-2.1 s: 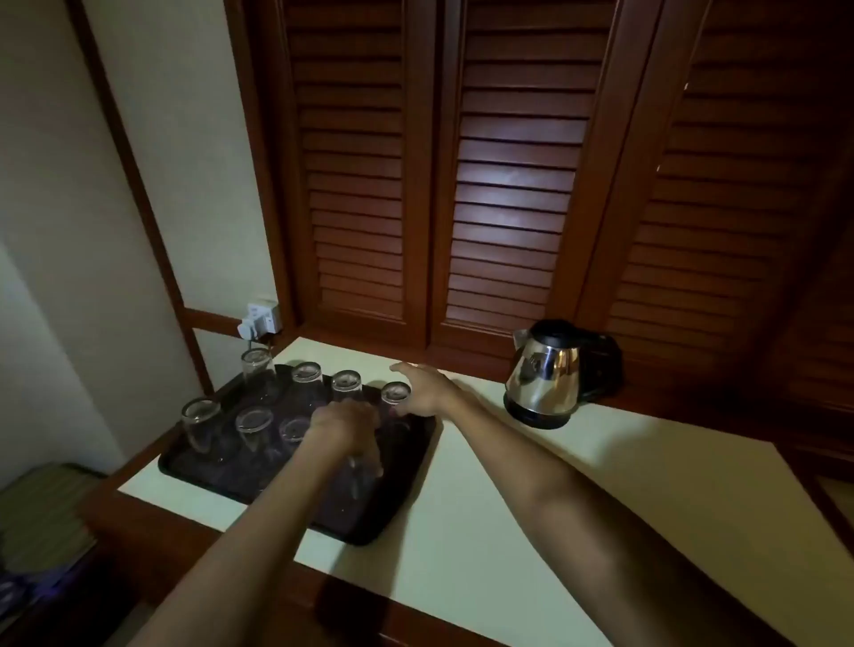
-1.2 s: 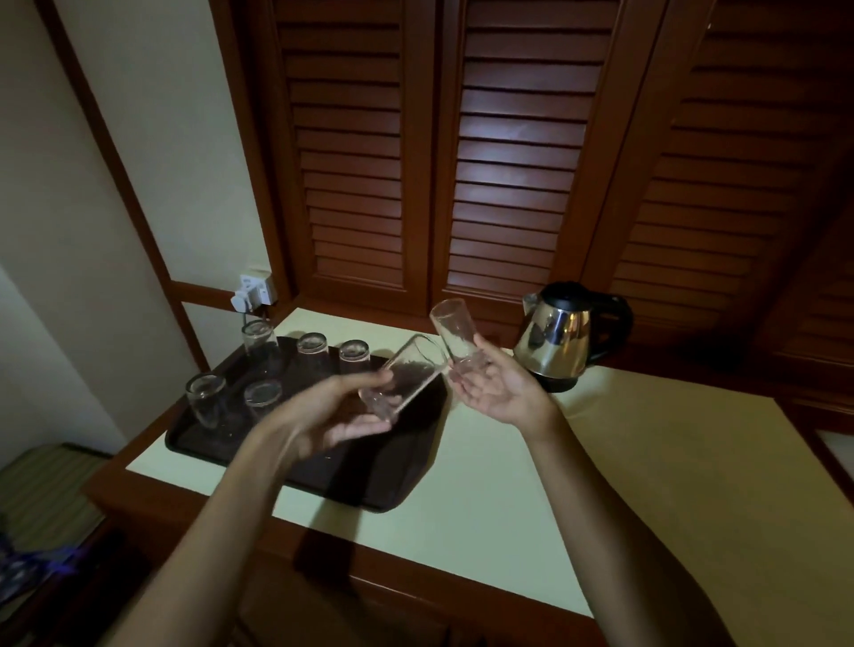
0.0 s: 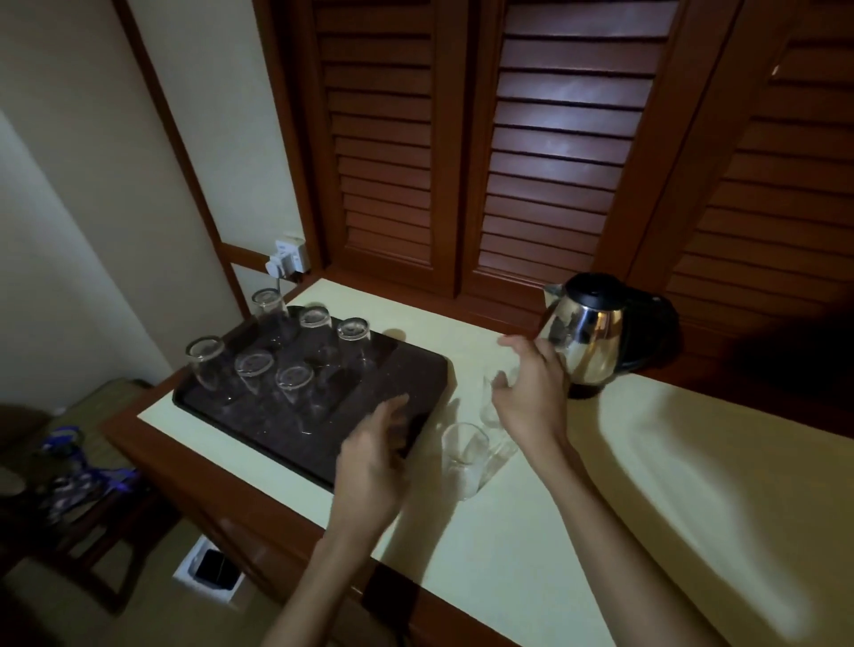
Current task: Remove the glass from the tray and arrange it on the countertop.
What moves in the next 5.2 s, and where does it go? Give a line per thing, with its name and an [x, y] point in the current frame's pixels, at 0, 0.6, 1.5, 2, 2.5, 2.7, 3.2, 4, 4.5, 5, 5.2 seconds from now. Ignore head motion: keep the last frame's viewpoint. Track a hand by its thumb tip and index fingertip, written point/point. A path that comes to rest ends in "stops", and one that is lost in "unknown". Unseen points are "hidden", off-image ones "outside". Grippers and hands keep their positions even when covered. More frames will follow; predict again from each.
clear drinking glass: [300, 395] [308, 404] [355, 309] [567, 464] [582, 506] stops
clear drinking glass: [356, 344] [351, 341] [474, 278] [598, 387] [591, 425] [592, 426] [598, 422] stops
clear drinking glass: [259, 379] [259, 379] [259, 379] [259, 379] [259, 379] [259, 379] [259, 379] [259, 376] [277, 300] [543, 396] [734, 519]
clear drinking glass: [318, 332] [318, 332] [318, 332] [318, 332] [318, 332] [318, 332] [318, 332] [323, 335] [399, 259] [645, 333] [721, 409]
left hand: [394, 459]/[406, 399] [300, 374]/[303, 362] [363, 322]/[377, 327] [587, 521]/[562, 466] [625, 546]/[570, 510] [586, 525]/[560, 471] [327, 367]/[326, 346] [270, 365]/[245, 346] [254, 311]/[284, 330] [569, 463]/[546, 394] [775, 610]/[736, 524]
right hand: [504, 377]/[502, 340] [337, 352]/[347, 320] [465, 294]/[465, 291] [568, 434]/[600, 399] [574, 460]/[603, 421] [596, 469]/[613, 407] [371, 352]/[365, 326] [307, 343]/[304, 315] [395, 257]/[394, 276] [620, 374]/[641, 329] [708, 458]/[730, 410]

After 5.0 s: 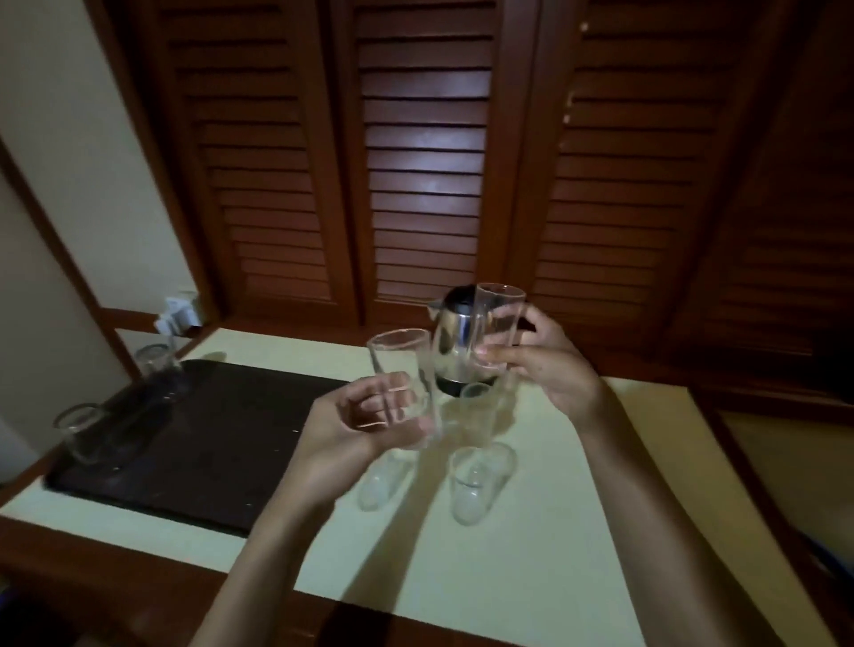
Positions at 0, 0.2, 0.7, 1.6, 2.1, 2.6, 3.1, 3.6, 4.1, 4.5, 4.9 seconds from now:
clear drinking glass: [406, 388] [561, 454] [592, 510] hidden hidden hidden hidden hidden [587, 508] stops
clear drinking glass: [496, 327] [565, 378] [582, 424] hidden hidden hidden hidden hidden hidden [573, 426] [573, 426]
clear drinking glass: [88, 435] [88, 435] [88, 435] [88, 435] [87, 437] [80, 428] [87, 372] [200, 357] [594, 432] [727, 533] [702, 526]
clear drinking glass: [161, 371] [161, 371] [161, 371] [161, 371] [161, 372] [170, 378] [185, 314] [302, 295] [647, 360] [692, 439] [681, 443]
left hand: [429, 437]/[411, 387] [594, 514]/[564, 458] [630, 554]/[589, 513] [300, 412]/[292, 375] [97, 408]/[81, 396] [85, 409]/[76, 394] [58, 377]/[94, 394] [211, 382]/[214, 358] [630, 499]/[596, 439] [765, 588]/[719, 529] [744, 568]/[694, 527]
right hand: [478, 362]/[491, 324] [558, 418]/[568, 376] [575, 455]/[586, 420] [316, 372]/[312, 349] [135, 380]/[143, 334] [147, 374]/[154, 344] [186, 311]/[202, 311] [273, 310]/[282, 301] [622, 398]/[635, 360] [682, 482]/[683, 440] [656, 482]/[670, 445]

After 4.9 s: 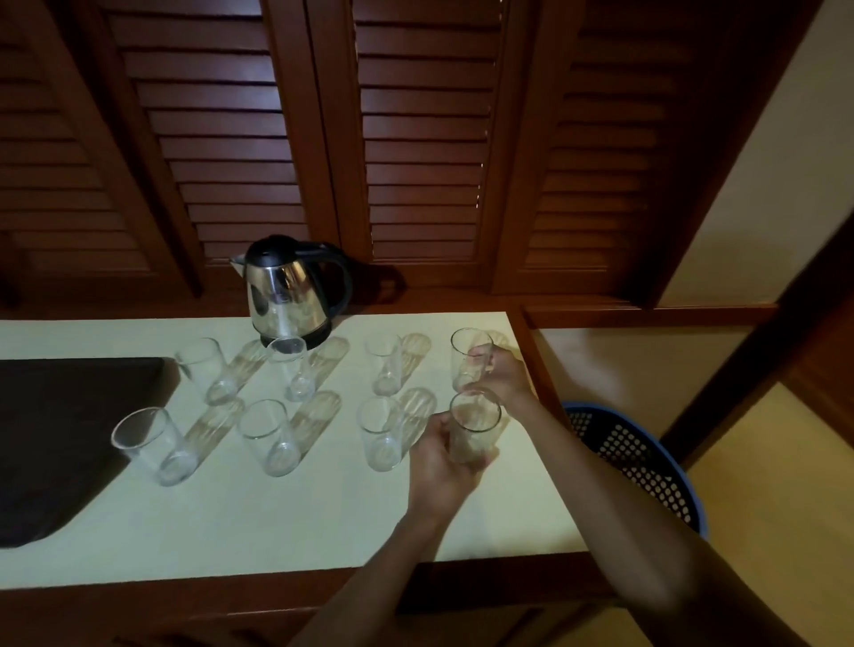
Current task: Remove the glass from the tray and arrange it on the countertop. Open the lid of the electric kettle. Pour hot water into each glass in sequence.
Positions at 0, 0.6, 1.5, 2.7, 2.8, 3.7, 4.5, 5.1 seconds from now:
clear drinking glass: [156, 446] [156, 446] [156, 446] [156, 446] [156, 446] [156, 443] [140, 495] [130, 501]
clear drinking glass: [474, 427] [443, 429] stops
clear drinking glass: [470, 360] [450, 362] stops
steel electric kettle with black handle: [287, 292] [287, 292] [290, 305] [257, 382] [257, 415] [239, 508] [223, 525] [201, 527]
left hand: [499, 454]/[465, 430] [282, 288]/[291, 270] [270, 245]/[271, 247] [182, 283]/[214, 246] [185, 324]/[218, 278] [176, 457]/[127, 417] [139, 519]/[126, 453] [138, 526]/[121, 462]
right hand: [456, 398]/[473, 364] [359, 265]/[371, 270] [303, 269]/[317, 269] [262, 323]/[281, 323] [261, 358]/[285, 366] [226, 475]/[246, 479] [195, 493]/[214, 501] [71, 518]/[193, 476]

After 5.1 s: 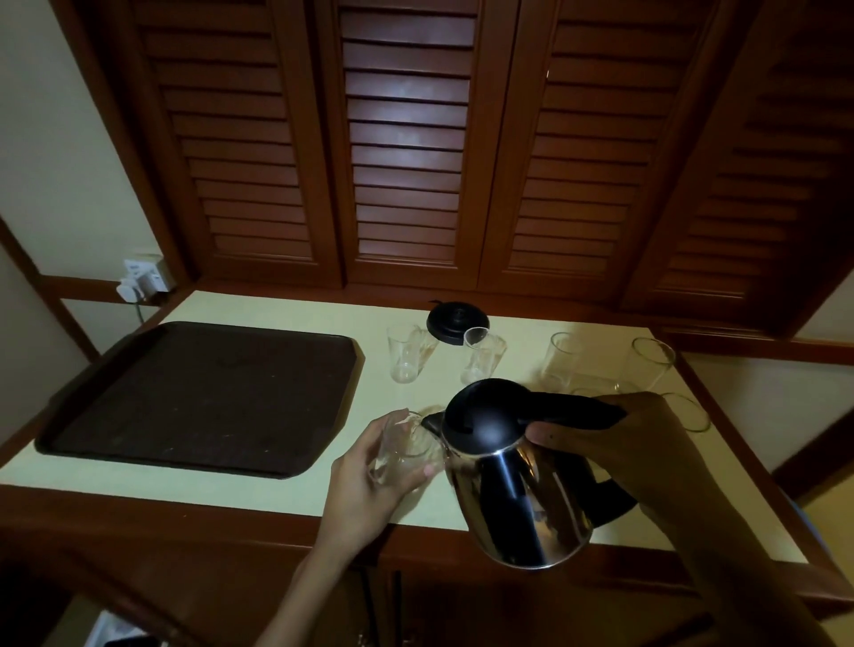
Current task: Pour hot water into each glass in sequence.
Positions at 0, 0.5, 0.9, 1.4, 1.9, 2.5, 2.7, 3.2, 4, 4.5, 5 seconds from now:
clear drinking glass: [404, 450] [402, 449] [401, 452] [397, 453] [395, 452] [396, 453] [398, 453] [407, 443] [404, 417] stops
clear drinking glass: [478, 416] [478, 416] [478, 416] [478, 416] [478, 416] [478, 416] [478, 416] [478, 416] [478, 416] [468, 413] [497, 441]
steel electric kettle with black handle: [514, 474] [517, 477] [514, 480] [513, 481] [514, 481] [514, 480] [514, 479] [511, 474] [636, 485] [714, 498] [754, 508]
left hand: [434, 468]/[410, 414] [432, 469]/[411, 420] [430, 472]/[408, 423] [429, 476]/[406, 425] [426, 475]/[403, 425] [426, 474]/[403, 424] [426, 475]/[406, 426] [436, 462]/[415, 418] [439, 446]/[379, 402] [525, 429]/[459, 392] [559, 457]/[531, 420]
right hand: [534, 436]/[546, 425] [523, 437]/[552, 436] [524, 436]/[550, 434] [520, 440]/[548, 434] [516, 438]/[538, 424] [511, 433]/[537, 422] [512, 432]/[540, 427] [544, 446]/[570, 450] [673, 458]/[664, 442] [758, 469]/[726, 448] [802, 482]/[774, 464]

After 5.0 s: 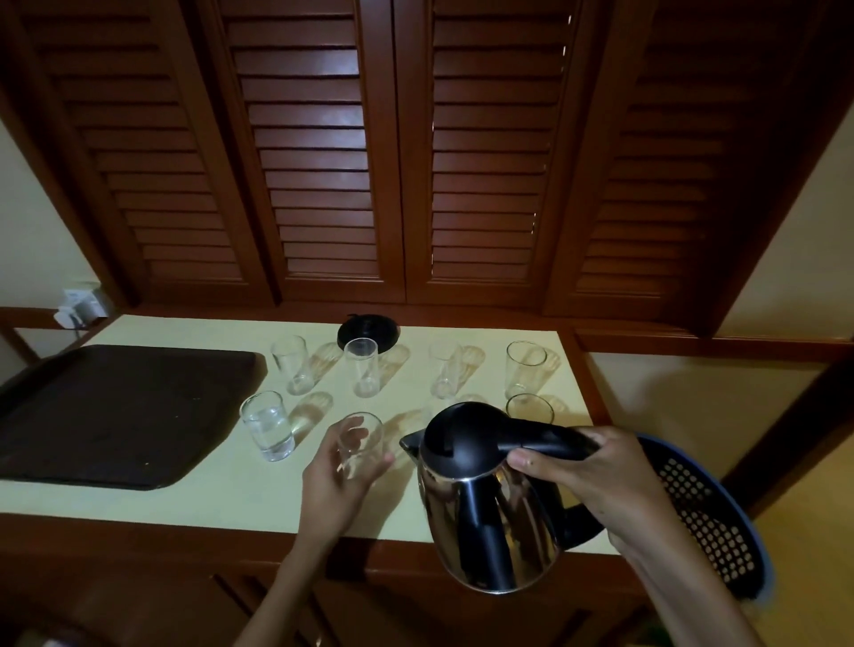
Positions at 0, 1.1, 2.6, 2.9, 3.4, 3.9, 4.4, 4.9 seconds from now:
clear drinking glass: [359, 447] [390, 490] [386, 499] [387, 502] [385, 505] [383, 490] [351, 432] [357, 425]
steel electric kettle with black handle: [486, 498] [497, 503] [510, 517] [511, 521] [510, 533] [507, 532] [514, 528] [531, 514]
left hand: [390, 459]/[366, 424] [418, 509]/[398, 465] [415, 516]/[391, 471] [418, 522]/[394, 474] [417, 526]/[391, 478] [418, 514]/[394, 468] [379, 436]/[350, 408] [388, 446]/[332, 404]
right hand: [516, 471]/[523, 456] [482, 464]/[519, 433] [498, 480]/[527, 449] [501, 486]/[526, 447] [497, 494]/[525, 467] [515, 493]/[537, 483] [538, 492]/[545, 480] [552, 477]/[564, 466]

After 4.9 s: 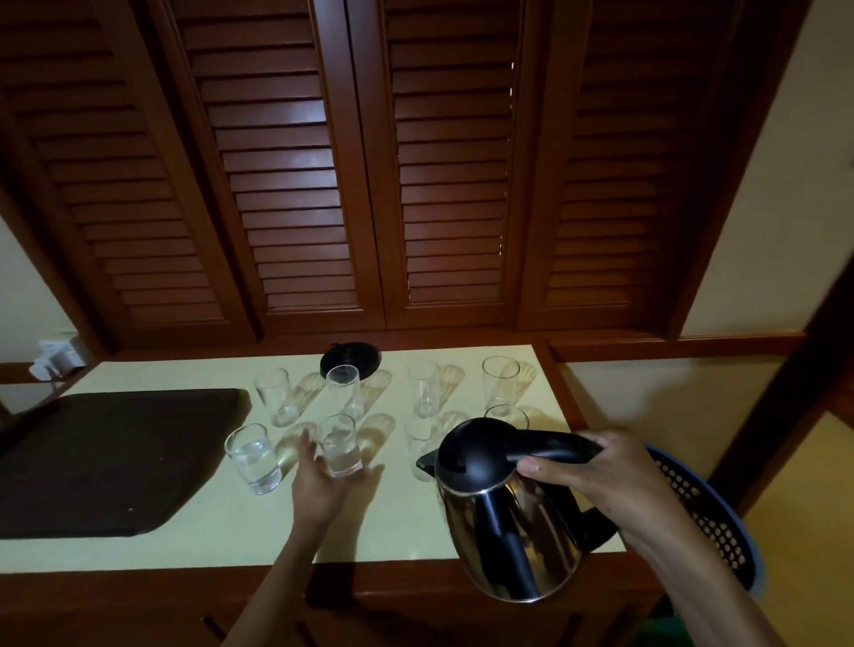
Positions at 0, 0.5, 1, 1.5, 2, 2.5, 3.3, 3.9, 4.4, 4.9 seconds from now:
clear drinking glass: [423, 444] [436, 439] [452, 444] [447, 487] [441, 499] [435, 506] [427, 511] [420, 514] [419, 508] [423, 481]
steel electric kettle with black handle: [504, 511] [538, 500] [555, 500] [542, 511] [543, 516] [543, 518] [540, 517] [538, 517] [535, 513] [533, 503]
left hand: [374, 468]/[317, 432] [448, 466]/[398, 429] [459, 461]/[431, 428] [456, 508]/[437, 462] [457, 515]/[436, 470] [457, 519]/[436, 474] [453, 523]/[431, 477] [447, 525]/[429, 480] [451, 522]/[429, 475] [448, 508]/[431, 464]
right hand: [519, 474]/[532, 465] [554, 460]/[568, 450] [576, 463]/[579, 455] [549, 467]/[562, 462] [540, 472]/[555, 458] [539, 479]/[555, 454] [530, 476]/[551, 454] [526, 471]/[552, 450] [520, 467]/[555, 454] [541, 463]/[562, 460]

